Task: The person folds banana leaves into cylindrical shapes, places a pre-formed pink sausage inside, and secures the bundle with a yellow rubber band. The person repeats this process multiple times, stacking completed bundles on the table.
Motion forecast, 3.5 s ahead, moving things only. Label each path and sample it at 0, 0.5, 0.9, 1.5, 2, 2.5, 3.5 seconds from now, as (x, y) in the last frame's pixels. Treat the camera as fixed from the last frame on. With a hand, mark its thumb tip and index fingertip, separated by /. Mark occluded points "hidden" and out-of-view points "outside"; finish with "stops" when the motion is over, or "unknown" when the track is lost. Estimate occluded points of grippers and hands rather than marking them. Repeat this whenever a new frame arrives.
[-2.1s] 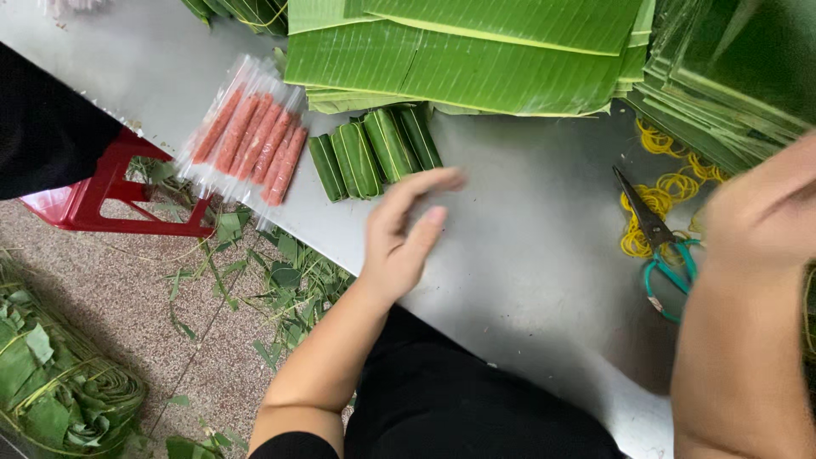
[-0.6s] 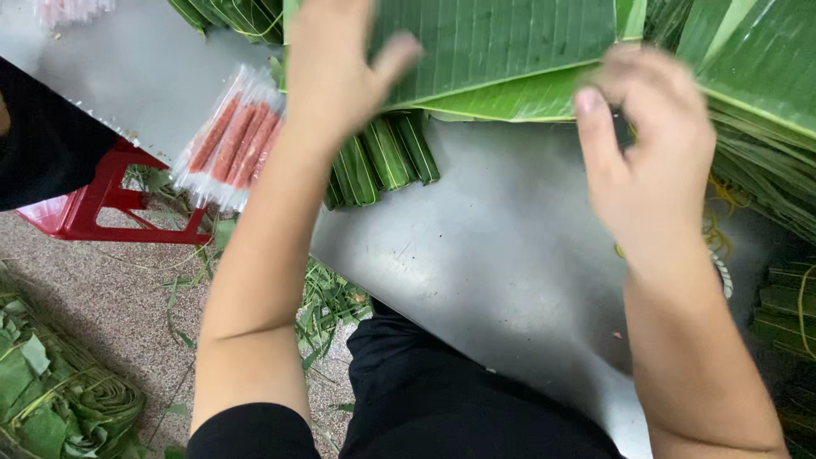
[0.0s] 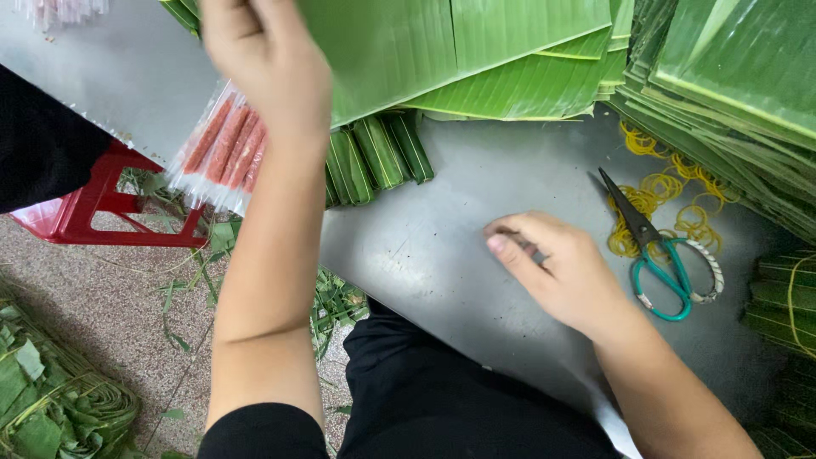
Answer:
banana leaf torn into a stack of strips: (351, 45) (579, 121) (569, 142) (398, 193) (472, 152) (297, 173) (418, 201)
left hand: outside (408, 189)/(426, 180) (415, 174)/(432, 163) (327, 158)/(343, 144) (406, 192)/(412, 168) (285, 177)/(292, 156) (413, 234)/(427, 218)
right hand: (494, 246)/(490, 231) (593, 204)/(588, 186) (619, 230)/(607, 198) (620, 255)/(615, 272) (474, 284)/(473, 256) (571, 222)/(554, 254) (670, 110)/(689, 73)

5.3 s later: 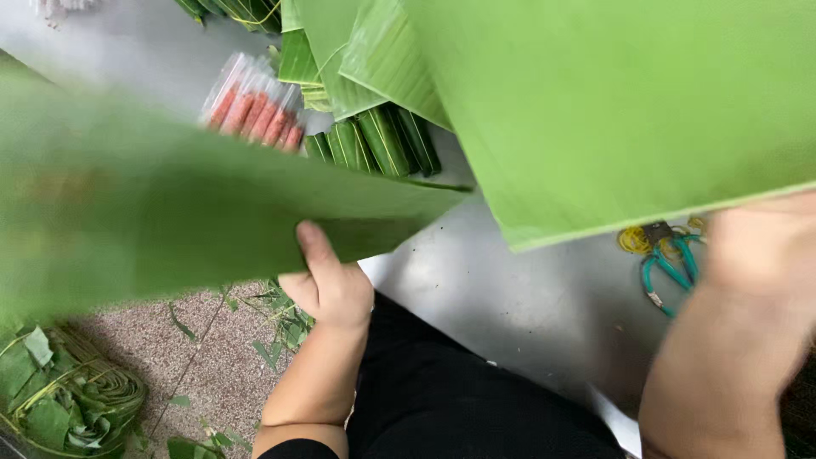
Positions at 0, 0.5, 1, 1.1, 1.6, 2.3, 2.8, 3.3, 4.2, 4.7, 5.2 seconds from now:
banana leaf torn into a stack of strips: (191, 204) (399, 168) (316, 86) (322, 105) (269, 133) (383, 182) (216, 171) (317, 179) (362, 200) (500, 173) (723, 239)
split banana leaf with dark marks: (625, 102) (597, 143) (507, 164) (501, 164) (751, 142) (663, 119) hidden hidden hidden hidden hidden
left hand: (324, 218)/(329, 194) (379, 190)/(387, 165) (373, 166)/(385, 153) (373, 170)/(386, 158) (244, 142)/(278, 125) (331, 183)/(332, 162) (158, 188)/(208, 127) (230, 180)/(246, 151) (336, 237)/(331, 202) (436, 274)/(443, 262) (297, 315)/(265, 293)
right hand: (804, 158)/(793, 127) (709, 188)/(674, 152) (579, 237)/(570, 234) (567, 242)/(556, 248) (674, 277)/(658, 318) (605, 223)/(579, 256) (460, 329)/(470, 324) (398, 292)/(394, 298) (440, 272)/(415, 245) (536, 225)/(531, 202) outside

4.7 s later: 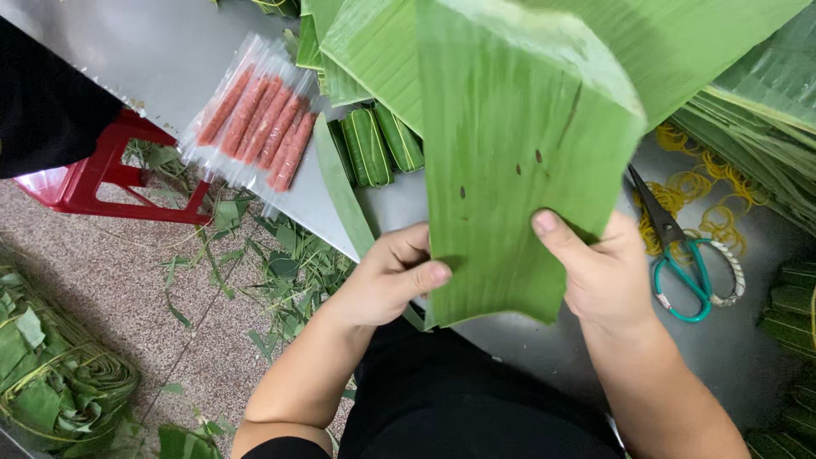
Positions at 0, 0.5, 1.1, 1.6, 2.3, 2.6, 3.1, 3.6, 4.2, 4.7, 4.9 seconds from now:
banana leaf torn into a stack of strips: (510, 166) (737, 238) (463, 180) (283, 171) (566, 147) (274, 169) (478, 82) (443, 117) (379, 181) (460, 134) (496, 152)
broad light green banana leaf: (663, 51) (663, 51) (663, 51) (558, 82) (750, 147) outside (772, 175) (557, 134) (716, 155) (712, 166) (471, 138)
left hand: (442, 269)/(449, 256) (296, 307)/(263, 285) (390, 305)/(413, 240) (294, 197)/(310, 135) (518, 171)/(529, 154) (320, 62)/(344, 48) (415, 57)/(401, 45) (440, 181)/(451, 162) (356, 146)/(394, 144) (416, 161)/(423, 154) (419, 186)/(463, 172)
right hand: (546, 220)/(541, 196) outside (473, 249)/(466, 228) (574, 176)/(549, 178) (685, 210)/(677, 209) outside (639, 272)/(622, 248) (518, 247)/(517, 250) (662, 255)/(620, 292) (601, 304)/(588, 286) (488, 263)/(486, 259)

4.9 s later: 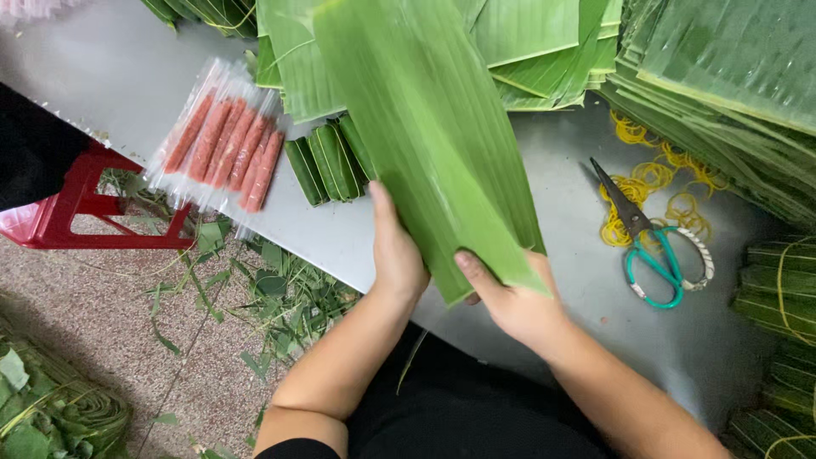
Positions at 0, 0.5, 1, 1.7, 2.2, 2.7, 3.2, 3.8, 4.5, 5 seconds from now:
banana leaf torn into a stack of strips: (440, 153) (372, 176) (76, 384) (505, 211) (493, 230) stops
broad light green banana leaf: (427, 140) (589, 158) (742, 161) hidden hidden hidden hidden hidden hidden hidden
thin dark leaf scrap: hidden hidden hidden (332, 219) (304, 247) hidden hidden hidden hidden hidden
bunch of banana leaf sheets: hidden hidden (724, 56) (710, 57) (715, 65) (527, 26) (485, 25) (378, 13) (378, 27) (378, 27)
glossy wrinkled banana leaf: hidden hidden hidden hidden hidden hidden hidden (754, 75) (704, 41) (648, 146)
left hand: (387, 191)/(430, 174) (360, 179)/(383, 157) outside (465, 250)/(466, 228) (344, 303)/(340, 296) (360, 232)/(350, 216) (415, 112)/(428, 43) (370, 16)/outside (473, 71)/(479, 40) (480, 166)/(488, 127)
right hand: (462, 261)/(461, 258) (569, 249)/(553, 258) (651, 223)/(631, 220) (717, 140)/(777, 90) (731, 65)/(755, 38) (385, 27)/outside (673, 126)/(695, 78) unknown

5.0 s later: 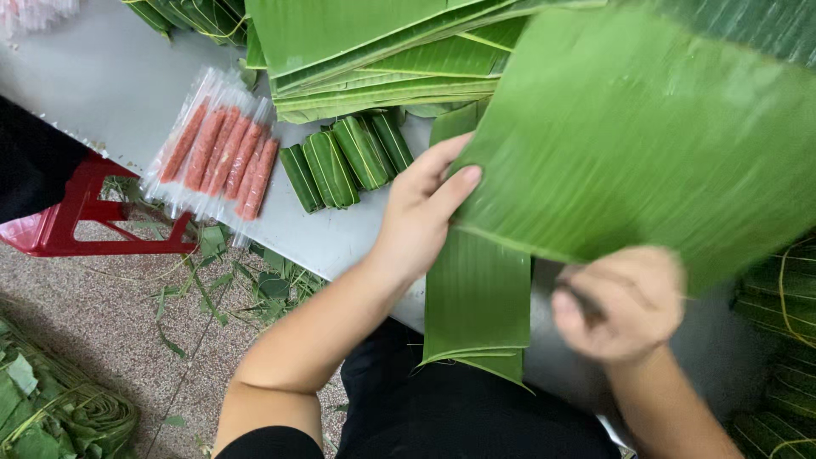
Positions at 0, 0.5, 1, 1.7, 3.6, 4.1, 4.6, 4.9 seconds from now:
glossy wrinkled banana leaf: (637, 147) (569, 156) (659, 111) (424, 189) (479, 287) stops
banana leaf with brown speckled edge: hidden hidden hidden hidden hidden (618, 118) (610, 116) (637, 109)
left hand: (475, 170)/(482, 131) (416, 205)/(436, 201) (300, 171)/(320, 157) (359, 189)/(381, 170) (446, 40)/outside (481, 155)/(495, 106) (439, 245)/(448, 257) (318, 295)/(311, 278)
right hand: (560, 288)/(563, 263) (544, 243)/(530, 234) (680, 256)/(654, 265) (665, 230)/(642, 277) unknown

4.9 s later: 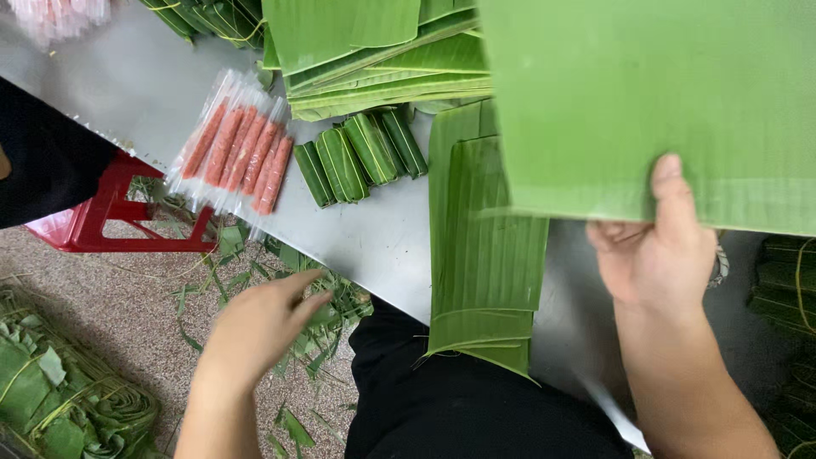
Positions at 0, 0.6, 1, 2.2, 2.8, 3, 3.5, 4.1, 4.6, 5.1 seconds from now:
banana leaf with brown speckled edge: (650, 102) (518, 168) (285, 151) (497, 232) stops
pale green banana leaf: hidden (750, 39) (750, 39) (750, 39) (750, 39) (750, 39) (750, 39) (742, 29) (722, 27) (776, 85)
left hand: (329, 289)/(323, 273) (402, 203)/(414, 188) (272, 151)/(301, 129) (478, 233)/(427, 153) (138, 137)/(118, 104) unknown
right hand: (670, 158)/(623, 182) (556, 256)/(530, 258) (665, 269)/(633, 292) outside (610, 237)/(578, 259) (401, 390)/(380, 347) (803, 87)/(798, 79) (785, 80)/(797, 77) (720, 47)/(745, 11) (749, 172)/(745, 160)

